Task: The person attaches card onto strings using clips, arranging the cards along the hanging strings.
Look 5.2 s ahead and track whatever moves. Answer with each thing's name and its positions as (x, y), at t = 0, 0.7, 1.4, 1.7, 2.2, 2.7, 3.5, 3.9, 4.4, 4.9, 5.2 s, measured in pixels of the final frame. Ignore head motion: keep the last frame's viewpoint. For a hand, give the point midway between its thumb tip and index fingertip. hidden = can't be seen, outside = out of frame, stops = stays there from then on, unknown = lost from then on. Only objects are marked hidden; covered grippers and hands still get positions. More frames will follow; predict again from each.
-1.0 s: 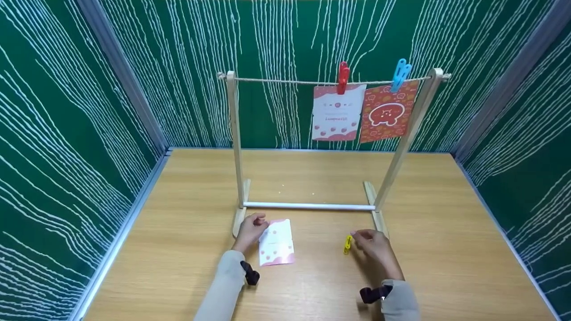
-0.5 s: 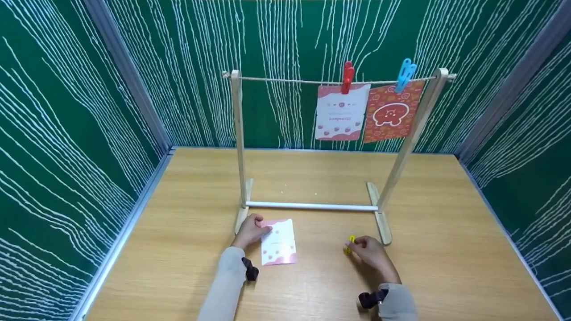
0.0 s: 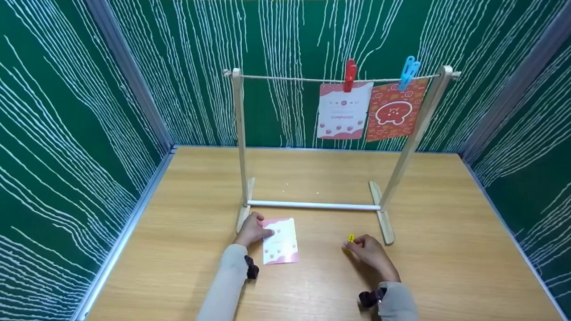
pink and white strawberry card: (280, 241) (280, 241) (280, 241) (279, 241) (281, 242) (281, 244) (279, 242) (277, 240) (278, 240) (278, 236) (279, 227)
yellow clothespin: (351, 240) (352, 244) (353, 245) (352, 245) (352, 245) (351, 245) (349, 241) (347, 236) (345, 234) (343, 231) (342, 226)
left hand: (280, 225) (280, 225) (279, 225) (279, 225) (279, 226) (280, 227) (279, 225) (279, 221) (276, 219) (276, 216) (275, 209)
right hand: (362, 243) (361, 248) (362, 249) (363, 250) (363, 249) (364, 249) (362, 243) (360, 235) (360, 227) (358, 221) (356, 216)

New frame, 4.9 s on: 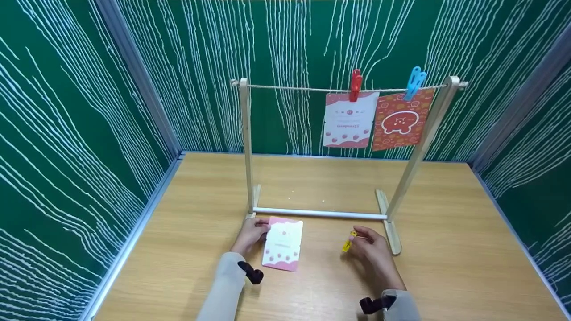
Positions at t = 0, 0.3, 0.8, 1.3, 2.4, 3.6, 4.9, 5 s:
pink and white strawberry card: (283, 243) (284, 235) (282, 214) (282, 194) (286, 155) (290, 121) (291, 115) (291, 116)
yellow clothespin: (349, 241) (347, 235) (342, 225) (337, 207) (318, 160) (313, 105) (304, 81) (301, 82)
left hand: (281, 224) (281, 216) (278, 198) (277, 180) (278, 140) (280, 103) (281, 96) (281, 96)
right hand: (363, 230) (362, 225) (354, 219) (346, 202) (332, 154) (332, 98) (321, 71) (318, 71)

